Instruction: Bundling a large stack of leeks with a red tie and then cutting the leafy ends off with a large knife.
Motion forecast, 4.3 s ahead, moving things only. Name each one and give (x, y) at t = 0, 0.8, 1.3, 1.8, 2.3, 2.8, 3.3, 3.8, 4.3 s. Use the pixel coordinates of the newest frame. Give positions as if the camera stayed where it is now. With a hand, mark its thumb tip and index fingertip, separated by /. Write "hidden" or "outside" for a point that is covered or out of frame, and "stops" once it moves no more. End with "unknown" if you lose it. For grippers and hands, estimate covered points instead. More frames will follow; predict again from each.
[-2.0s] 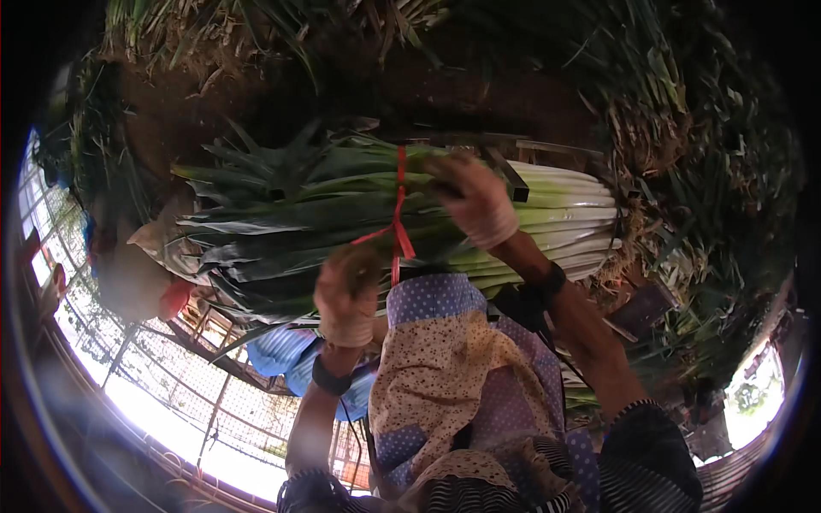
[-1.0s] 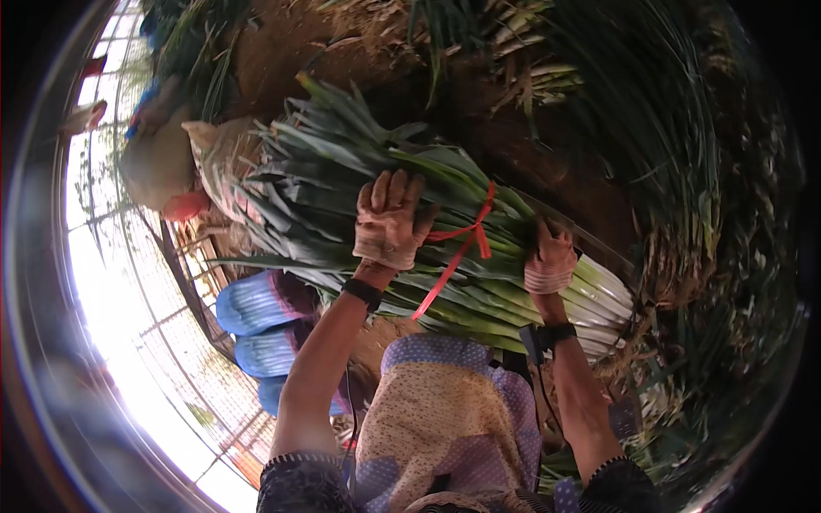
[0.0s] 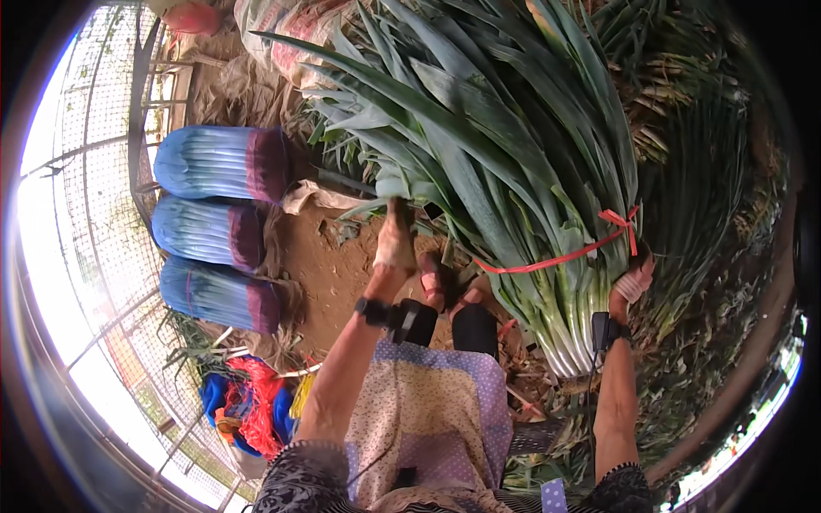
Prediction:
leek bundle with red tie: (539, 218) (550, 219) (562, 216) (554, 255) (572, 238) (551, 232) stops
left hand: (403, 207)/(397, 195) (404, 162)/(427, 152) (438, 134)/(434, 129) (502, 149)/(471, 143) (501, 160)/(482, 154) (416, 267)/(419, 268) (388, 394)/(391, 397) (428, 429)/(428, 433) (423, 426)/(425, 430)
right hand: (640, 253)/(645, 243) (657, 266)/(661, 251) (653, 254)/(660, 239) (653, 284)/(663, 277) (650, 295)/(662, 291) (644, 283)/(657, 287) (652, 283)/(661, 289) (649, 272)/(655, 268) (664, 316)/(672, 329)

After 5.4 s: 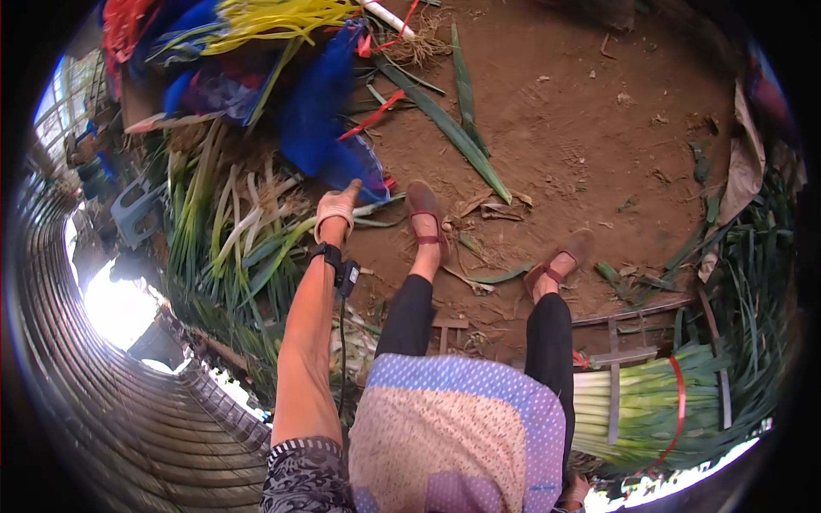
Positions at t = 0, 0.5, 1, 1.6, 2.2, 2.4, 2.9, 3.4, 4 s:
large knife with red handle: hidden (371, 181) (371, 181) (341, 154) (413, 144) (414, 141) (412, 142) (418, 150) (456, 174)
blue mesh bag: (327, 128) (314, 134) (228, 193) (251, 197) (277, 170) (297, 161) (297, 163) (297, 163) (335, 130)
loose red tie strip: (375, 115) (375, 115) (375, 115) (375, 115) (362, 94) (381, 103) (369, 106) (367, 110) (409, 90)
left hand: (353, 183)/(340, 199) (298, 175)/(300, 188) (154, 283)/(162, 286) (188, 251)/(193, 255) (319, 224)/(312, 194) (332, 203)/(323, 172) (180, 215)/(177, 204) (345, 218)/(342, 216) (387, 172)/(365, 154)
right hand: (563, 478)/(566, 475) (566, 440)/(570, 430) (409, 210)/(415, 197) (380, 195)/(388, 185) (469, 180)/(474, 165) (466, 181)/(470, 150) (468, 168)/(468, 157) (469, 188)/(473, 167) (505, 259)/(524, 235)

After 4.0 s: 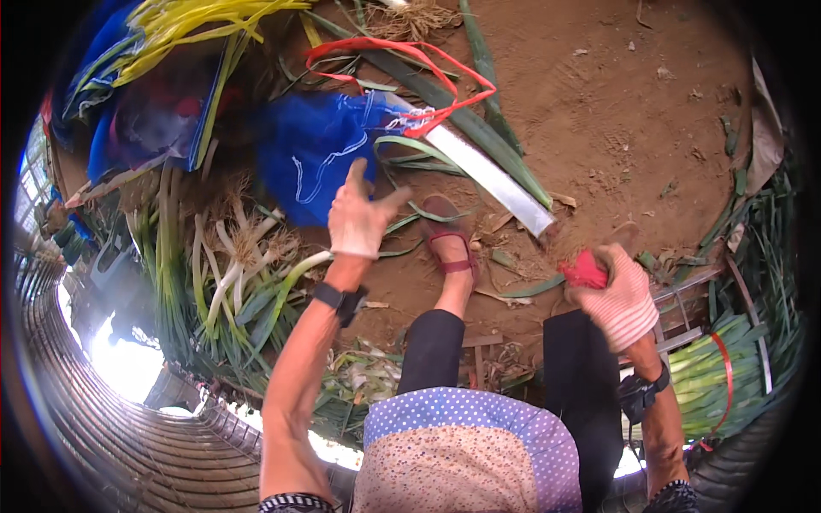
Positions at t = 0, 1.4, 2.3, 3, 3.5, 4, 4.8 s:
large knife with red handle: (500, 186) (656, 185) (657, 198) (640, 182) (638, 193) (627, 218) (713, 261)
blue mesh bag: (321, 147) (340, 156) (227, 207) stops
thin leek leaf scraps: (417, 156) (417, 156) (420, 165) (373, 101) (513, 321) hidden hidden
loose red tie strip: (423, 77) (444, 49) (225, 120) stops
left hand: (401, 193)/(366, 171) (267, 180)/(263, 183) (409, 165)/(381, 159) (352, 89)/(356, 83) (476, 338)/(501, 320) unknown
right hand: (578, 290)/(594, 255) (677, 333)/(697, 310) (656, 330)/(676, 312) (640, 336)/(661, 317) (634, 331)/(658, 315) (618, 351)/(629, 333) (600, 449)/(625, 422)

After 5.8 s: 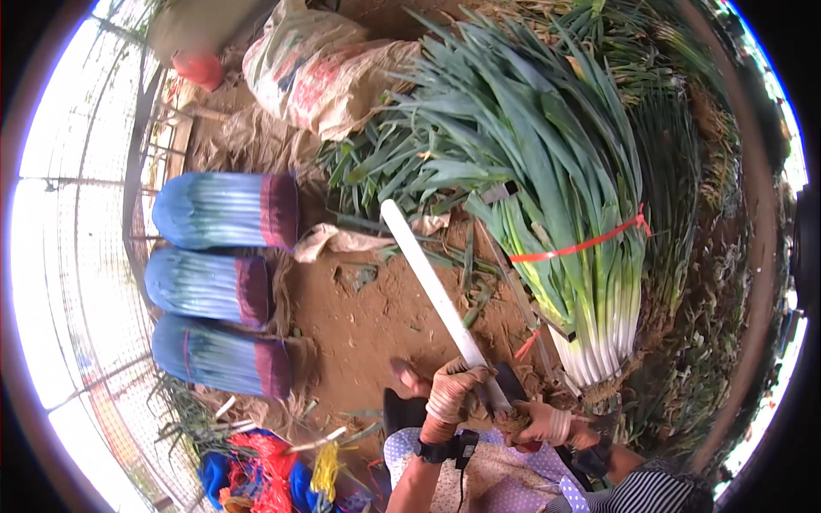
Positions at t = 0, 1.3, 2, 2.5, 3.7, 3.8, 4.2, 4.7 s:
large knife with red handle: (452, 321) (644, 267) (608, 181) (619, 164) (614, 137) (618, 129) (624, 153) (612, 172)
left hand: (483, 372)/(488, 367) (636, 126)/(649, 107) (600, 132)/(595, 119) (603, 133)/(611, 124) (617, 132)/(615, 138) (618, 122)/(616, 129) (647, 112)/(642, 124) (599, 118)/(614, 136)
right hand: (506, 445)/(499, 417) (562, 326)/(578, 332) (567, 244)/(594, 248) (600, 216)/(634, 198) (544, 188)/(598, 182) (545, 170)/(598, 196) (558, 135)/(562, 160) (561, 180)/(582, 213)

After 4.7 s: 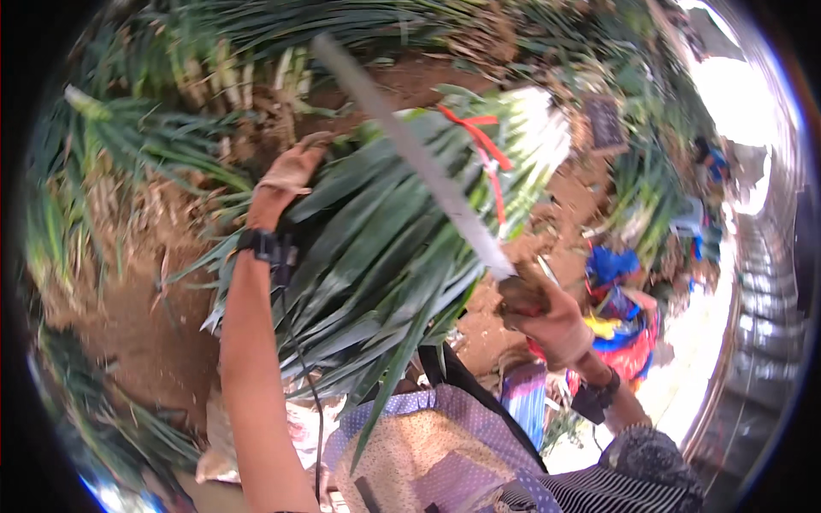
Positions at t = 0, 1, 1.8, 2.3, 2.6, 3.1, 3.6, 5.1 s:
large knife with red handle: (436, 182) (460, 178) (431, 158) (379, 178) (391, 188) (399, 218) (410, 246) (434, 265)
bunch of green leek tops: hidden hidden hidden hidden hidden (322, 290) (302, 290) (336, 310)
left hand: (315, 155)/(338, 128) (371, 200)/(340, 172) (394, 217)/(350, 183) (388, 228)/(350, 197) (375, 233)/(342, 200) (355, 252)/(321, 226) (428, 323)/(377, 276) (426, 323)/(377, 286)
right hand: (508, 322)/(514, 269) (543, 343)/(552, 274) (560, 195)/(524, 152) (415, 189)/(404, 181) (424, 200)/(416, 186) (422, 220)/(416, 213) (451, 260)/(440, 250) (452, 283)/(446, 263)

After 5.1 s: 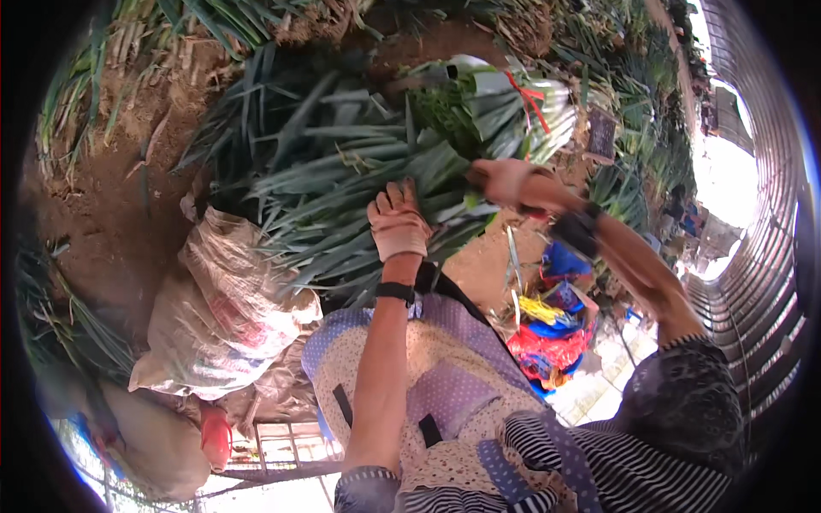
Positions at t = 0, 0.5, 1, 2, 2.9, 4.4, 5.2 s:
large knife with red handle: (464, 172) (471, 193) (496, 214) (463, 211) (457, 197) (534, 323) (492, 236)
bunch of green leek tops: (353, 192) (345, 183) (361, 180) (353, 183) (358, 189) (340, 175) (340, 175)
left hand: (436, 226)/(402, 179) (428, 233)/(391, 189) (419, 227)/(388, 191) (405, 228)/(392, 198) (430, 236)/(412, 206) (425, 244)/(416, 231) (455, 231)/(444, 221)
right hand: (478, 190)/(472, 175) (510, 226)/(502, 214) (548, 251)/(533, 234) (478, 225)/(475, 215) (470, 217)/(467, 205) (555, 331)/(562, 322) (541, 311)/(543, 285)

